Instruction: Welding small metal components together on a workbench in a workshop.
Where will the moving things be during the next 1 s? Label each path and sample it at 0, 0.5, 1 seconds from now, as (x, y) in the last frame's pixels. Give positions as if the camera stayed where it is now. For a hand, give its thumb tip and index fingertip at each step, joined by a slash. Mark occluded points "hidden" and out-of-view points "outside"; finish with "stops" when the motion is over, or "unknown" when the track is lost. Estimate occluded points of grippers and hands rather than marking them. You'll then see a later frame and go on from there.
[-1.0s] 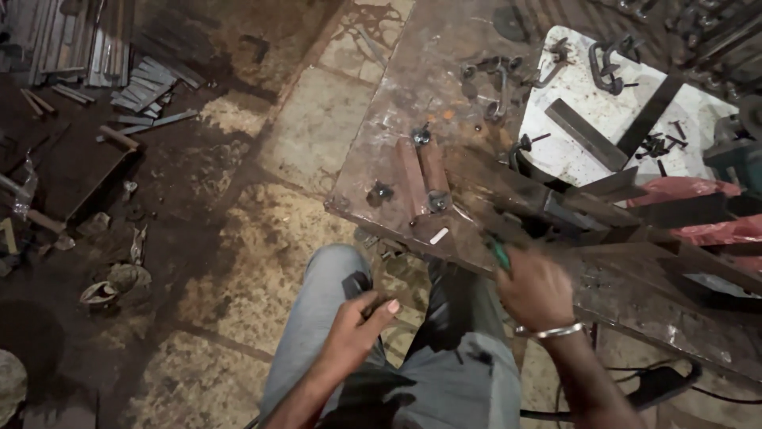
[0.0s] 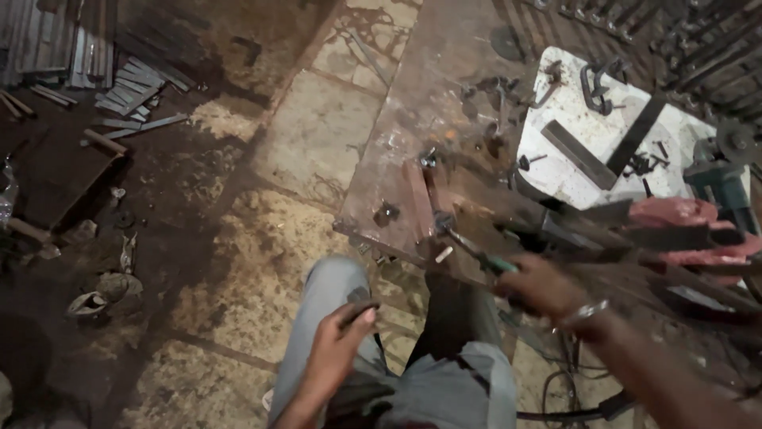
green-handled hammer: (481, 255) (487, 282) (486, 246)
small dark welding glass: (358, 310) (335, 319) (347, 310)
left hand: (371, 312)/(378, 304) (341, 313)/(348, 312) (349, 308)/(358, 310)
right hand: (496, 285)/(496, 289) (494, 304)/(494, 309) (459, 264)/(468, 271)

